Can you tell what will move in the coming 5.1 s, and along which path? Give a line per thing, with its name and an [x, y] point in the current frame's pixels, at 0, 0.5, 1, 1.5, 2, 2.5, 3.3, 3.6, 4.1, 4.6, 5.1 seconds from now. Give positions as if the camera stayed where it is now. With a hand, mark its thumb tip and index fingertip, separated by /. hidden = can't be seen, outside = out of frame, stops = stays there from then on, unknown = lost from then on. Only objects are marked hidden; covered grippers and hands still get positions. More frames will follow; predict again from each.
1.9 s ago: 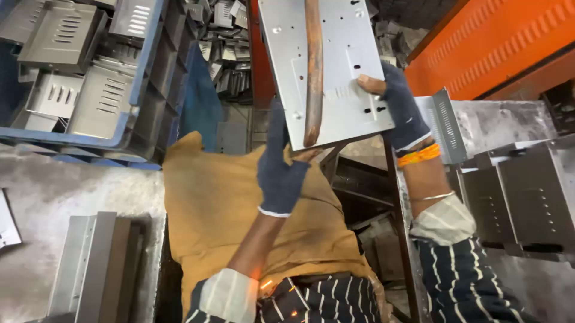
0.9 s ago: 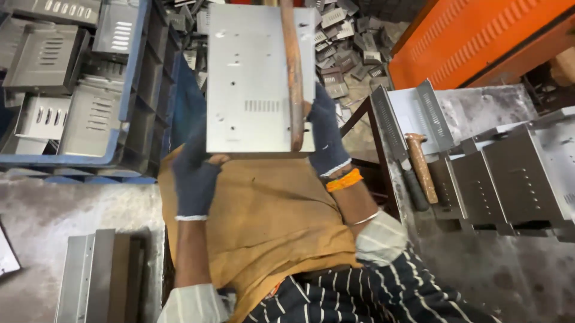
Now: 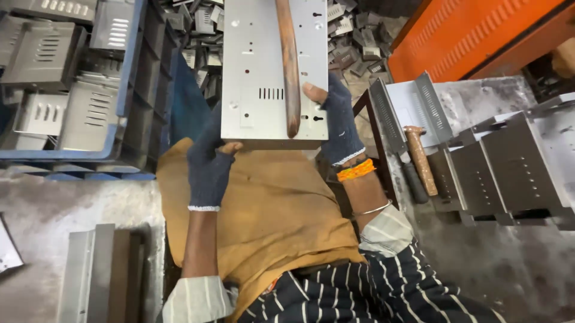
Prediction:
folded sheet-metal chassis: [274, 72] [287, 139] [328, 107] [329, 99] [328, 97] [310, 165] [239, 152] [226, 101] [223, 96] [229, 87] [230, 152]
left hand: [237, 144]/[228, 116] [258, 129]/[220, 113] [282, 138]/[257, 82] [280, 139]/[261, 83] [276, 125]/[262, 78] [199, 166]/[221, 136] [268, 135]/[257, 148] [273, 103]/[251, 114] [271, 104]/[259, 112] [276, 100]/[262, 101] [282, 147]/[267, 157]
right hand: [310, 87]/[301, 70] [337, 114]/[355, 91] [300, 96]/[318, 113] [303, 100]/[316, 111] [297, 87]/[314, 103] [303, 150]/[323, 170] [328, 152]/[328, 125] [290, 140]/[307, 92] [292, 137]/[299, 92] [305, 107]/[303, 78] [306, 165]/[310, 116]

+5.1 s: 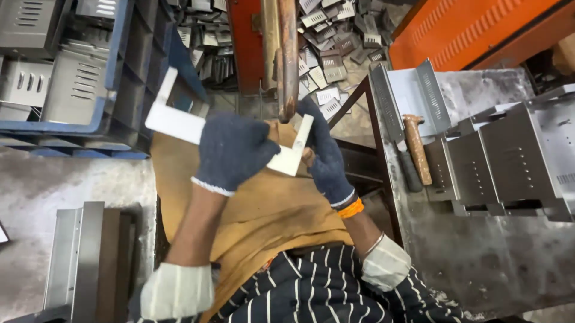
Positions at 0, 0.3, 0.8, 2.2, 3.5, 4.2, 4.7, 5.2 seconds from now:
folded sheet-metal chassis: [225, 135] [268, 167] [298, 166] outside [543, 135] stops
folded sheet-metal chassis: [81, 265] [81, 265] [81, 265] hidden [84, 245] [107, 165] [110, 61] [403, 35]
small louvered metal panel: [76, 90] [76, 90] [76, 90] [76, 90] [76, 90] [76, 90] [67, 80] [84, 113]
left hand: [279, 133]/[264, 142] [327, 165]/[312, 180] [401, 206]/[390, 198] [449, 220]/[475, 207] [111, 243]/[94, 238] [74, 126]/[49, 107] [54, 75]/[36, 86] [53, 130]/[70, 93]
right hand: [303, 153]/[310, 102] [358, 136]/[325, 153] [393, 148]/[376, 161] outside [207, 175]/[219, 171] [179, 176]/[174, 141] [191, 128]/[211, 99] [374, 74]/[368, 55]

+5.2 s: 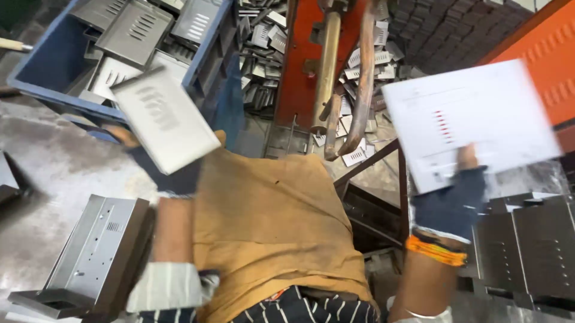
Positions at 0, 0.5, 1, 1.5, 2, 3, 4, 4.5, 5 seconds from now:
folded sheet-metal chassis: [469, 124] [370, 157] [370, 155] [374, 142] [379, 105] [387, 117] [383, 113] [379, 111] [362, 98]
small louvered metal panel: [165, 120] [282, 168] [302, 167] [307, 159] [315, 117] [318, 142] hidden hidden hidden
left hand: [137, 128]/[158, 102] [266, 153]/[294, 156] [294, 145]/[307, 147] [334, 192]/[294, 136] [340, 142]/[304, 97] [318, 132]/[305, 100] [319, 150]/[327, 138] [317, 155]/[325, 145] [335, 163]/[330, 131]
right hand: [432, 148]/[425, 129] [360, 190]/[372, 169] [356, 195]/[359, 176] [367, 183]/[369, 161] [370, 140]/[375, 123] [377, 159]/[389, 137] [397, 147]/[407, 129] [393, 145]/[404, 118] [394, 110]/[386, 97]

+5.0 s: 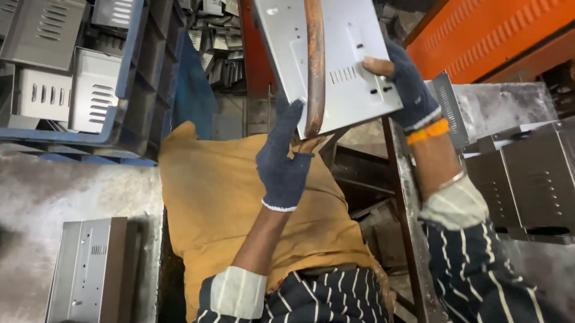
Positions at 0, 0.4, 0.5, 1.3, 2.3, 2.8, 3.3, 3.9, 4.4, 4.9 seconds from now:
folded sheet-metal chassis: [328, 58] [297, 59] [297, 56] [320, 53] [317, 65] [293, 76] [323, 73] [310, 146] [364, 117] [366, 113]
small louvered metal panel: hidden hidden hidden hidden hidden hidden hidden [279, 137] [292, 130] [292, 129]
left hand: [311, 140]/[297, 106] [314, 134]/[294, 114] [312, 140]/[294, 113] [318, 138]/[286, 106] [276, 154]/[262, 110] [249, 156]/[239, 127] [271, 142]/[262, 118] [286, 119]/[276, 87] [307, 147]/[282, 77] [303, 151]/[291, 84]
right hand: [367, 64]/[356, 51] [340, 51]/[328, 40] [340, 50]/[326, 39] [363, 62]/[351, 43] [354, 86]/[346, 67] [331, 98]/[319, 70] [360, 99]/[348, 90] [320, 107]/[329, 121] [334, 106]/[350, 121] [333, 110]/[350, 127]

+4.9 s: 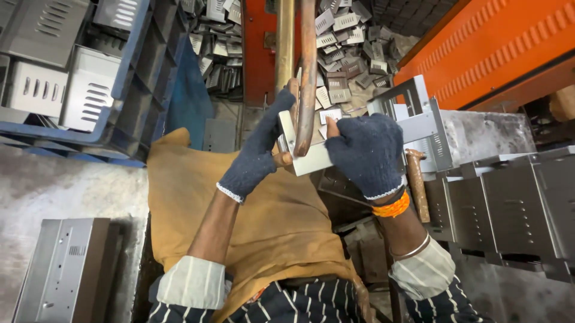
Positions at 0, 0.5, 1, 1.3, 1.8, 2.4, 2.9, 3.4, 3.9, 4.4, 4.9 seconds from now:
folded sheet-metal chassis: [359, 130] [349, 115] [281, 193] [244, 170] [237, 102] [243, 105] [263, 92] [293, 218] outside outside outside
small louvered metal panel: [287, 139] [281, 125] [267, 205] [312, 194] [312, 168] [313, 140] [329, 131] [376, 218] [551, 251] outside outside
stack of metal chassis: [483, 208] [483, 208] [483, 208] [483, 208] [483, 208] [483, 208] [483, 208] [483, 208] [483, 208] [483, 208] [493, 217]
left hand: [296, 162]/[289, 96] [272, 129]/[273, 102] [208, 184]/[225, 179] [274, 159]/[258, 176] [284, 110]/[257, 117] [287, 111]/[268, 112] [296, 104]/[283, 97] [362, 215]/[346, 229] [533, 284]/outside [486, 246]/[505, 228] [464, 226]/[464, 202]
right hand: [328, 125]/[343, 142] [322, 112]/[341, 132] [329, 186]/[320, 193] [354, 171]/[356, 148] [300, 156]/[323, 101] [301, 159]/[317, 108] [359, 128]/[339, 104] [389, 176]/[365, 199] outside outside [450, 232]/[454, 245]

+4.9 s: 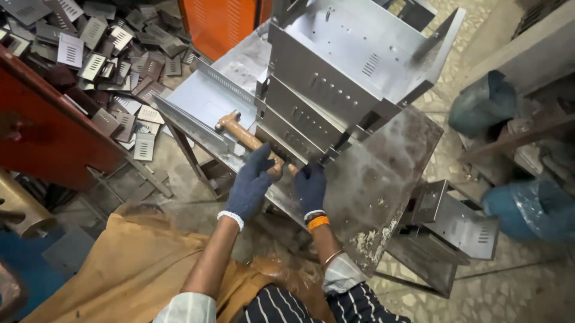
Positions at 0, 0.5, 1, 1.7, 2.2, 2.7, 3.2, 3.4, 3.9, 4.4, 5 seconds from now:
folded sheet-metal chassis: [337, 81] [371, 109] [408, 57] [375, 3] outside outside hidden hidden hidden hidden hidden
folded sheet-metal chassis: [364, 45] [387, 69] [425, 24] outside outside outside hidden hidden hidden hidden hidden
small louvered metal panel: [436, 56] [464, 85] [485, 43] outside outside hidden hidden hidden hidden hidden hidden
stack of metal chassis: [296, 133] [316, 149] [340, 113] [323, 67] [323, 56] [233, 138] stops
left hand: [276, 169]/[266, 145] [309, 181]/[293, 150] [322, 178]/[311, 149] [306, 163]/[295, 140] [282, 145]/[268, 122] [108, 237]/[111, 222] outside outside outside outside outside
right hand: [291, 166]/[303, 172] [313, 180]/[321, 179] [330, 144]/[341, 146] [317, 104]/[323, 109] [314, 103]/[326, 95] [131, 233]/[132, 228] outside outside outside outside outside

